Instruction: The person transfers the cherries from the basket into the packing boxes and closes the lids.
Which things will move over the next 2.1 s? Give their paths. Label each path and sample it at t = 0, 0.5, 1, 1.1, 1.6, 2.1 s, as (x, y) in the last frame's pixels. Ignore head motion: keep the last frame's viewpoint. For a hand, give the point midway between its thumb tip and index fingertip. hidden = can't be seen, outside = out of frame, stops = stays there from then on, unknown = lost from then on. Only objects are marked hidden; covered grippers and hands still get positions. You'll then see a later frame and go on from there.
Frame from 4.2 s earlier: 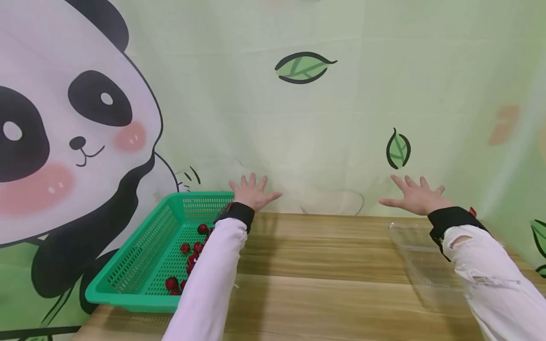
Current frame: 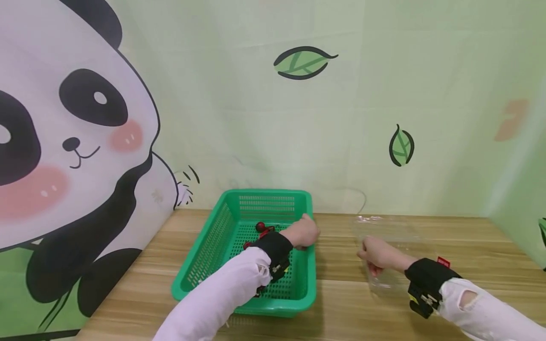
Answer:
green plastic basket: (253, 249) (271, 251) (282, 252) stops
left hand: (300, 235) (317, 226) unknown
right hand: (352, 252) (347, 251) (347, 251) (347, 251) (347, 242) (335, 234)

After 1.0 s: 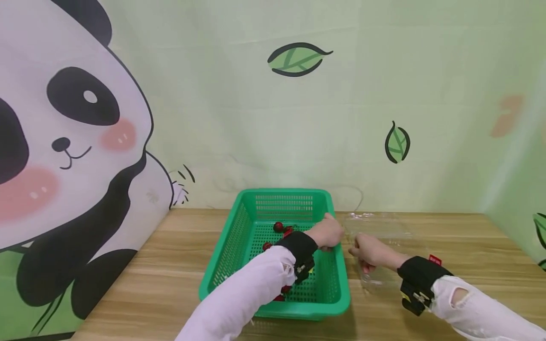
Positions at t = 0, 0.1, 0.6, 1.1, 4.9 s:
green plastic basket: (278, 251) (280, 251) (281, 251) (281, 251) (296, 251)
right hand: (344, 249) (343, 249) (344, 240) (332, 232) (362, 204)

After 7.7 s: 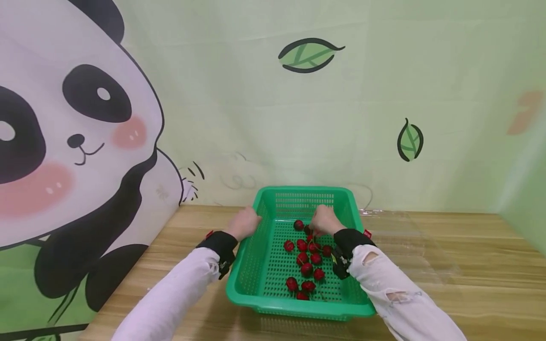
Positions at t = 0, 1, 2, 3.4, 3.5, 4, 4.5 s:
pair of red cherries: (312, 242) (313, 242) (319, 234) (333, 217) (334, 215) (341, 212) (350, 208)

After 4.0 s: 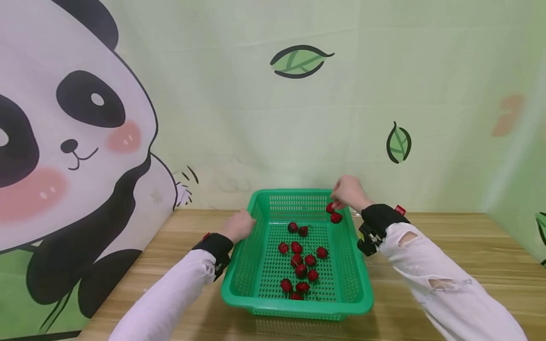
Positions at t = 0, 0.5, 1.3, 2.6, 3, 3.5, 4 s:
pair of red cherries: (334, 213) (342, 209) (356, 204) (371, 225) (372, 233) (369, 243) (366, 248)
right hand: (325, 196) (332, 191) (345, 189) (358, 207) (358, 214) (355, 224) (353, 227)

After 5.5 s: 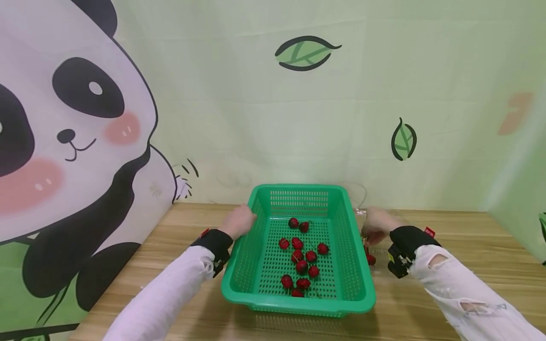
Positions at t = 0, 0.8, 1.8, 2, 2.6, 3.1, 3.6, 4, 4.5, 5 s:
right hand: (353, 232) (355, 228) (359, 218) (359, 215) (349, 206) (338, 205) (327, 209) (318, 214) (312, 219) (306, 224)

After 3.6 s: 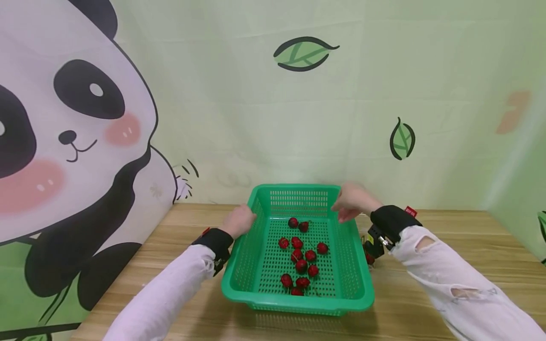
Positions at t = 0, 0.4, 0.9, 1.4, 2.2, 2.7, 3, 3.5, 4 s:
right hand: (326, 208) (317, 214) (311, 218) (306, 223) (304, 228) (301, 231) (301, 231) (298, 233) (300, 236)

